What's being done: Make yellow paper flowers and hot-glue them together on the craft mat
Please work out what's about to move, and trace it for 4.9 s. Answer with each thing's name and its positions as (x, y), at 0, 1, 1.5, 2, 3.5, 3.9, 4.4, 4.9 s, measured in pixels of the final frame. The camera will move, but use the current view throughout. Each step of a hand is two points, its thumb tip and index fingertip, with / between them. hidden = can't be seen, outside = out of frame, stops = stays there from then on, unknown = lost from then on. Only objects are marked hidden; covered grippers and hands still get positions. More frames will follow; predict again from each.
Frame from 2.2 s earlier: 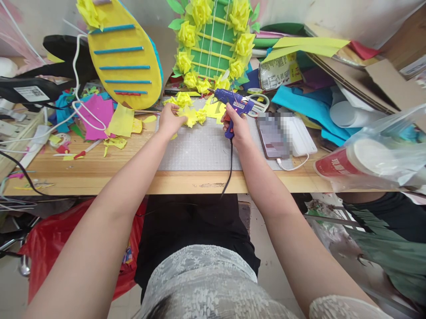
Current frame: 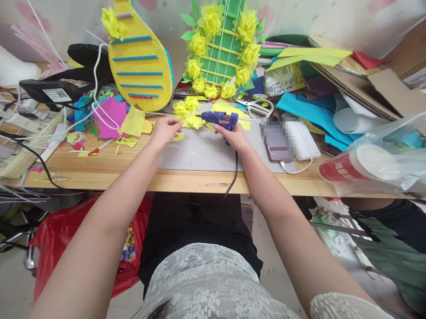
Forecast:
blue hot glue gun: (221, 119) (219, 121) (219, 120) (218, 122) (253, 100) stops
yellow paper leaf: (182, 123) (190, 118) (190, 118) (189, 118) (189, 123) (190, 124) (191, 126) hidden
left hand: (183, 125)/(183, 123) (189, 123)/(186, 118) stops
right hand: (213, 124)/(216, 130) (212, 127)/(214, 129) (212, 127)/(213, 128) (211, 129)/(211, 126) (252, 99)/(241, 114) (248, 101)/(237, 113) (248, 98)/(242, 116) (247, 101)/(239, 115)

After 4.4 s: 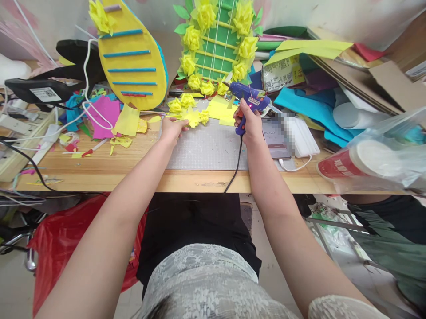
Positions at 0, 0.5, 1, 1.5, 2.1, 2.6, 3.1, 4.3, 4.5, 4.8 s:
blue hot glue gun: (247, 97) (247, 97) (246, 97) (239, 101) (235, 103) (223, 109) stops
yellow paper flower with leaves: (193, 119) (193, 119) (193, 119) (194, 121) (198, 125) (203, 126) (203, 128) stops
left hand: (188, 122)/(177, 119) (186, 120)/(179, 118) (189, 125)/(181, 120) (190, 127)/(184, 121) (194, 128)/(190, 122) (199, 132)/(194, 124) (200, 136)/(195, 126) (206, 125)/(200, 120) (206, 128)/(201, 120) (206, 130)/(200, 121)
right hand: (245, 95)/(238, 113) (243, 97)/(236, 113) (244, 95)/(239, 114) (230, 102)/(230, 113) (217, 113)/(225, 113) (207, 124)/(215, 118) stops

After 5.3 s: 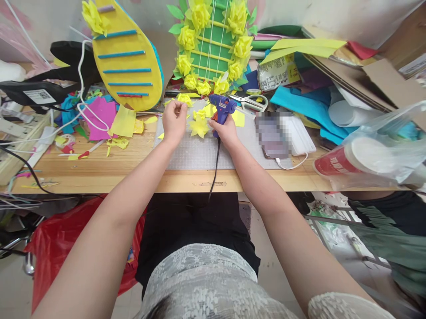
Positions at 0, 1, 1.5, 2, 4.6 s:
blue hot glue gun: (222, 107) (240, 100) (242, 100) stops
yellow paper flower with leaves: (198, 128) (192, 122) (174, 112) (174, 112) (199, 97)
left hand: (187, 104)/(185, 109) (200, 132)/(200, 120) (169, 110)/(171, 114) (172, 118)/(168, 115) (189, 83)/(184, 72)
right hand: (207, 119)/(216, 117) (225, 112)/(231, 108) (228, 111)/(234, 108) stops

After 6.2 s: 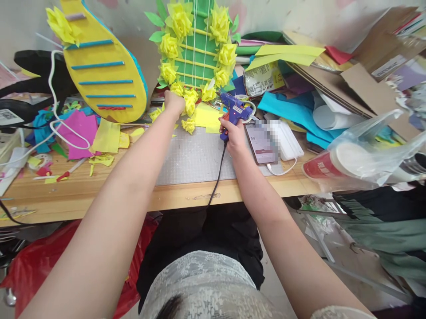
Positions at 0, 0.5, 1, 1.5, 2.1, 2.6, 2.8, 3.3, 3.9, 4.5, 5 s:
blue hot glue gun: (234, 110) (233, 109) (226, 114) stops
small yellow paper flower: (189, 125) (189, 125) (189, 125) (190, 125) (173, 124) (179, 129) (180, 128) (183, 128) (180, 129) (179, 129) (183, 128)
right hand: (220, 119)/(225, 117) (219, 119)/(225, 118) (215, 126)/(219, 122) (218, 123)/(223, 122) (216, 123)/(220, 124) stops

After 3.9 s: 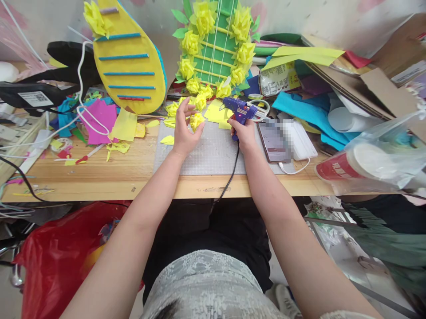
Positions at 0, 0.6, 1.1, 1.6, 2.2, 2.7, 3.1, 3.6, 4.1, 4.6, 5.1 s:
blue hot glue gun: (240, 111) (240, 109) (242, 110) (243, 109) (240, 111) (239, 111) (239, 111) (220, 121) stops
small yellow paper flower: (196, 121) (194, 121) (197, 121) (196, 131) stops
yellow paper leaf: hidden hidden hidden hidden (169, 137) (168, 134) (167, 127) (187, 119) (190, 118) stops
left hand: (205, 122)/(190, 100) (189, 113)/(193, 111) (203, 120)/(197, 104) (181, 103)/(174, 94) (170, 143)/(165, 138) (169, 137)/(165, 136) (166, 130)/(165, 132) (185, 123)/(184, 122) (187, 122)/(187, 122) (189, 123)/(187, 123) (190, 124)/(189, 124)
right hand: (229, 119)/(232, 120) (229, 119)/(233, 120) (229, 119)/(233, 119) (230, 119)/(234, 119) (229, 120)/(233, 120) (228, 120)/(233, 120) (227, 121)/(232, 120) (214, 129)/(218, 135) (213, 127)/(220, 133) stops

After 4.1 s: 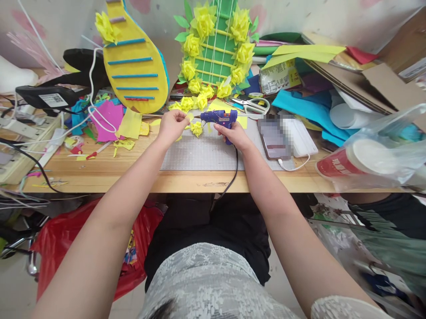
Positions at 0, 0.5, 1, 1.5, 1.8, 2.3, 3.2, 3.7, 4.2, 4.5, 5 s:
blue hot glue gun: (220, 117) (221, 117) (221, 117) (221, 117) (221, 117) (220, 117) (235, 107) (233, 112) (220, 117) (217, 117) (211, 116)
left hand: (188, 120)/(188, 120) (190, 120)/(188, 121) (191, 122)/(190, 122) (190, 120)/(190, 122) (189, 119)/(188, 121) (189, 116)/(188, 117) (186, 121)/(182, 118) (182, 112)/(178, 115) stops
right hand: (212, 124)/(219, 130) (212, 124)/(220, 130) (213, 123)/(221, 130) (213, 124)/(221, 130) (212, 125)/(221, 131) (212, 124)/(220, 130) (228, 108)/(231, 120) (224, 117)/(231, 123) (217, 124)/(222, 124) (214, 125)/(220, 123) (208, 131)/(211, 129)

